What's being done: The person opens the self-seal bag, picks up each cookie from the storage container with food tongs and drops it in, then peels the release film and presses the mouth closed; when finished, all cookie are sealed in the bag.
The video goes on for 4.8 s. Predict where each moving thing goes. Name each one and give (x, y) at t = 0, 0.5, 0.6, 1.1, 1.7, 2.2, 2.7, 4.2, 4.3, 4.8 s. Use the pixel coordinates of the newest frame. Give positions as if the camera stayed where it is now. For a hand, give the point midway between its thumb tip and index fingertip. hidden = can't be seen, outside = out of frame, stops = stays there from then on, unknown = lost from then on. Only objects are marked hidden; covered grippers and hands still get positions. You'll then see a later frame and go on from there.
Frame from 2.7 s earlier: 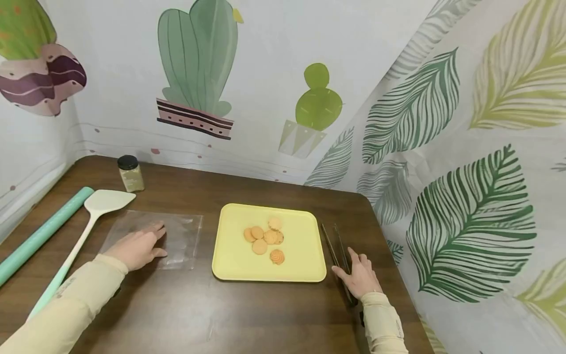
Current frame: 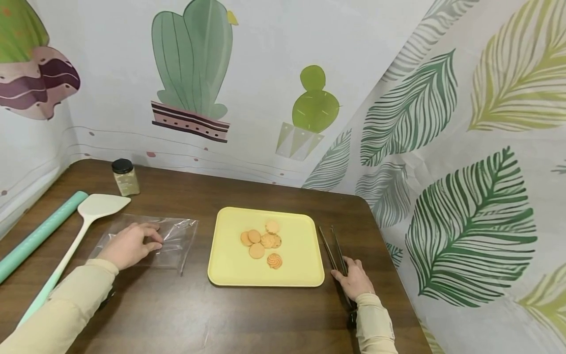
metal food tongs: (337, 265) (338, 263) (339, 261) (341, 253) (326, 247) (306, 248) (300, 248) stops
right hand: (341, 265) (341, 264) (342, 264) (346, 259) (333, 253) (314, 256) (306, 254) stops

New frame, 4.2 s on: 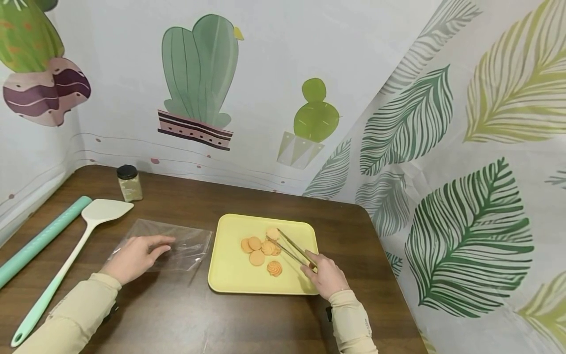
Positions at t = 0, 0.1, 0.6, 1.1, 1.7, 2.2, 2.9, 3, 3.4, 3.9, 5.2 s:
metal food tongs: (296, 254) (296, 253) (297, 253) (298, 253) (298, 251) (298, 251) (297, 247) (297, 247) (284, 246) (262, 249) (213, 259)
pale round cookie: (272, 234) (272, 234) (272, 234) (274, 234) (274, 234) (274, 234) (275, 228) (273, 228) (261, 227) (237, 232) (182, 249)
right hand: (304, 260) (304, 260) (304, 258) (304, 257) (305, 256) (306, 257) (305, 254) (304, 254) (294, 255) (273, 259) (224, 263)

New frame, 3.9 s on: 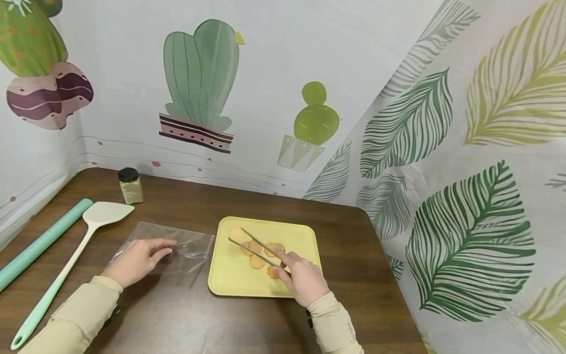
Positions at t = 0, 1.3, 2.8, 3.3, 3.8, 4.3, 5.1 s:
metal food tongs: (262, 252) (213, 262) (202, 258) (206, 262) (259, 267) (304, 266) (299, 266)
pale round cookie: (237, 235) (183, 252) hidden (172, 255) stops
right hand: (273, 261) (224, 266) (209, 261) (221, 265) (274, 275) (315, 276) (309, 273)

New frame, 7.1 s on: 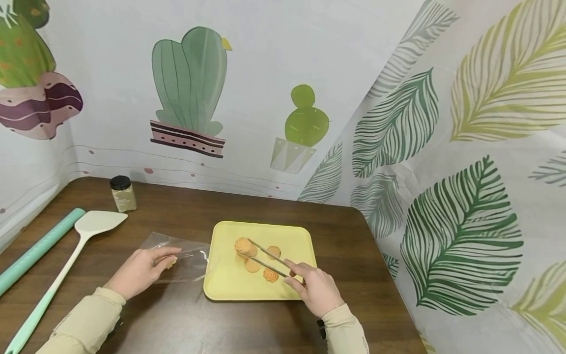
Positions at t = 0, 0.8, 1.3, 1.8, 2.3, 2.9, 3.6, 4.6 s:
metal food tongs: (271, 263) (242, 269) (231, 269) (216, 268) (205, 269) (199, 270) (201, 272) (247, 266)
pale round cookie: (169, 264) (168, 264) (168, 265) hidden hidden hidden (163, 275) (163, 275)
round golden cookie: (243, 245) (212, 257) (201, 259) (184, 259) (172, 264) (167, 268) stops
right hand: (284, 272) (260, 278) (248, 276) (232, 273) (220, 272) (213, 274) (214, 275) (265, 275)

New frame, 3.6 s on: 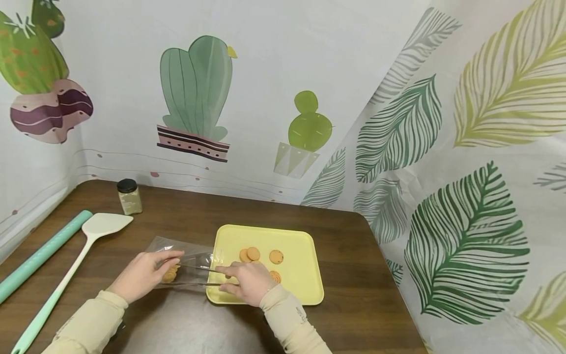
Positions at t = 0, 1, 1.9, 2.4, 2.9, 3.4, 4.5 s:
metal food tongs: (203, 275) (250, 269) (279, 263) (283, 265) (281, 265) (281, 266) (276, 261)
right hand: (217, 279) (267, 279) (289, 270) (292, 271) (291, 273) (291, 274) (288, 270)

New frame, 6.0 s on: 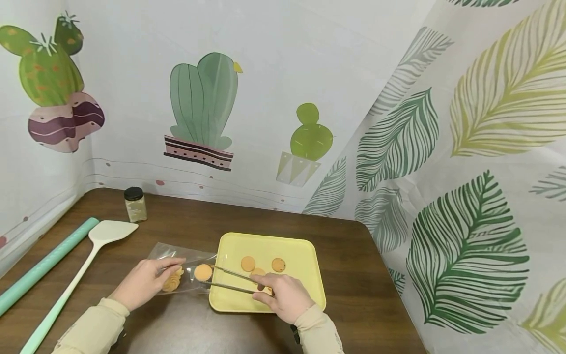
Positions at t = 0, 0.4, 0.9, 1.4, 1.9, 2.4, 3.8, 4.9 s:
metal food tongs: (233, 281) (222, 280) (213, 279) (207, 279) (206, 281) (220, 283) (275, 276) (274, 275)
round golden cookie: (203, 272) (192, 272) (183, 271) (178, 273) stops
right hand: (251, 287) (240, 285) (231, 283) (224, 283) (223, 284) (236, 287) (283, 281) (282, 281)

